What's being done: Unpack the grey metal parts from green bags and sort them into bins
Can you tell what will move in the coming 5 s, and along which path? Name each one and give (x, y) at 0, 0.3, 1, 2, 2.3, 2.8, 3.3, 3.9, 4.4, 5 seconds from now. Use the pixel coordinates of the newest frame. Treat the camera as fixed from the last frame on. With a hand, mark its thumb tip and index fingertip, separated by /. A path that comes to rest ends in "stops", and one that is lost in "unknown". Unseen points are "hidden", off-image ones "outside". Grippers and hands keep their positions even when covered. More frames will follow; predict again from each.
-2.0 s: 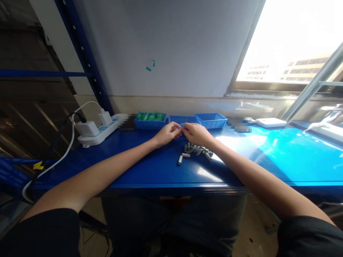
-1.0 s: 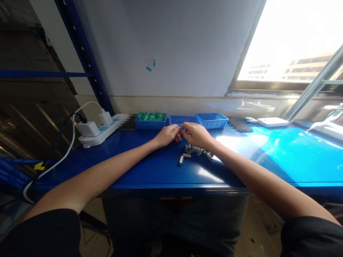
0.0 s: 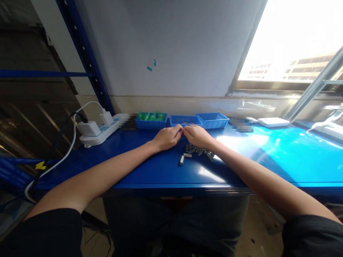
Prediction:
grey metal cylinder: hidden hidden (187, 140) (182, 137) (182, 135) (182, 132) (181, 130) (182, 130) (186, 124) hidden
left hand: (182, 133)/(182, 133) (180, 130)/(178, 137) (187, 145)/(188, 145) (182, 139)/(180, 140) (181, 139)/(182, 135) (181, 133)/(178, 136) (180, 132)/(180, 131) (182, 133)/(181, 130) (183, 135)/(186, 133) (182, 138)/(182, 140)
right hand: (183, 130)/(185, 136) (182, 135)/(181, 133) (216, 116)/(217, 118) (183, 143)/(183, 139) (183, 133)/(185, 139) (184, 135)/(182, 132) (183, 132)/(184, 133) (184, 130)/(185, 135) (188, 123)/(190, 129) (189, 123)/(191, 123)

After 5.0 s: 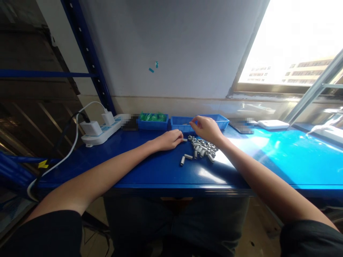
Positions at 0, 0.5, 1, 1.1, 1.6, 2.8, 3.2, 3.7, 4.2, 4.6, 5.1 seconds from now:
grey metal cylinder: (184, 140) (183, 132) (182, 131) (183, 131) (183, 130) hidden hidden hidden hidden hidden hidden
left hand: (183, 139)/(182, 140) (182, 131)/(182, 134) (181, 130)/(180, 135) (181, 130)/(179, 136) (184, 133)/(184, 130) (186, 143)/(189, 140) (185, 136)/(184, 134) (183, 131)/(181, 131) (185, 136)/(184, 134) (184, 131)/(183, 137) (185, 135)/(184, 133)
right hand: (190, 124)/(192, 124) (184, 132)/(187, 137) (184, 135)/(183, 130) (185, 133)/(183, 130) (185, 128)/(187, 135) (187, 127)/(187, 127) (187, 133)/(184, 132) (185, 136)/(183, 135) (187, 135)/(185, 136) (187, 134)/(184, 131) (186, 130)/(187, 134)

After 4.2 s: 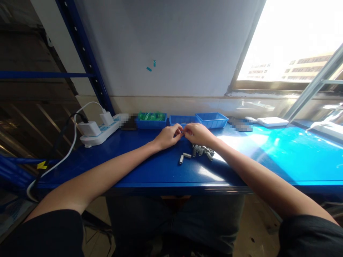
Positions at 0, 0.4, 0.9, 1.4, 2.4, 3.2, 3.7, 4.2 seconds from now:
left hand: (183, 135)/(183, 132) (183, 130)/(182, 136) (183, 134)/(183, 132) (180, 127)/(179, 135) (183, 125)/(181, 134) (188, 143)/(193, 140) (181, 128)/(178, 132) (180, 126)/(180, 134)
right hand: (186, 133)/(184, 134) (186, 133)/(183, 130) (185, 129)/(186, 133) (183, 130)/(182, 131) (185, 131)/(182, 129) (197, 120)/(198, 119) (183, 129)/(182, 127) (182, 129)/(183, 132)

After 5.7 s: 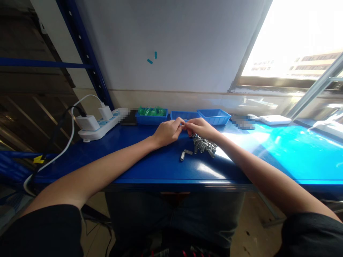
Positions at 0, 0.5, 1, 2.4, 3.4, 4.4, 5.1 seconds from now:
grey metal cylinder: (189, 151) (189, 151) (189, 151) (189, 151) (185, 141) (184, 137) (185, 137)
left hand: (182, 127)/(183, 125) (183, 122)/(180, 133) (184, 126)/(182, 126) (184, 123)/(180, 132) (186, 142)/(183, 139) (186, 139)/(183, 137) (186, 139)/(183, 137)
right hand: (185, 124)/(186, 132) (184, 128)/(182, 126) (184, 125)/(184, 126) (184, 128)/(181, 122) (196, 116)/(195, 117) (195, 129)/(193, 123) (197, 129)/(194, 124)

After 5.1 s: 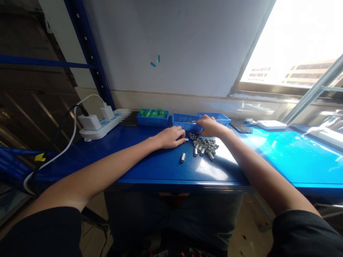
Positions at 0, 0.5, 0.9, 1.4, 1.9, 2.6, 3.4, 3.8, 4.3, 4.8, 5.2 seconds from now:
grey metal cylinder: (185, 139) (186, 140) (185, 140) (186, 140) (185, 141) (183, 129) (182, 128) (182, 128) (183, 129) stops
left hand: (187, 141)/(183, 139) (186, 141)/(183, 139) (187, 141)/(183, 140) (187, 141)/(183, 140) (186, 141)/(183, 140) (182, 127)/(181, 131) (181, 124)/(179, 131) (180, 127)/(183, 124) (183, 127)/(182, 132) (183, 130)/(184, 128) (183, 129)/(182, 132)
right hand: (197, 131)/(194, 127) (201, 129)/(194, 126) (202, 134)/(197, 130) (199, 122)/(198, 124) (245, 94)/(244, 85) (186, 132)/(184, 125) (184, 131)/(184, 128) (185, 129)/(185, 133) (185, 132)/(184, 128) (186, 128)/(187, 133) (185, 132)/(183, 128)

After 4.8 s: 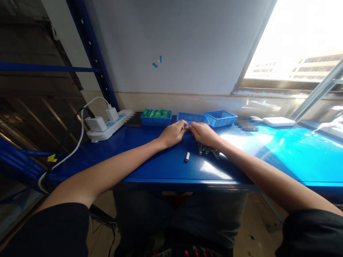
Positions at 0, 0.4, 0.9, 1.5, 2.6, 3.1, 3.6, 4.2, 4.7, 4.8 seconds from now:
grey metal cylinder: (187, 157) (187, 157) (187, 157) (187, 157) (185, 134) (187, 128) stops
left hand: (186, 129)/(188, 127) (187, 128)/(186, 131) (187, 130)/(188, 127) (188, 129)/(185, 135) (185, 136)/(184, 139) (185, 130)/(186, 130) (185, 128)/(185, 131) (186, 130)/(187, 127) (186, 128)/(186, 128) (187, 129)/(187, 125)
right hand: (189, 127)/(190, 132) (189, 132)/(187, 127) (189, 128)/(191, 133) (193, 123)/(192, 123) (188, 134)/(187, 131) (188, 129)/(188, 131) (188, 133)/(186, 127) (189, 128)/(189, 132) stops

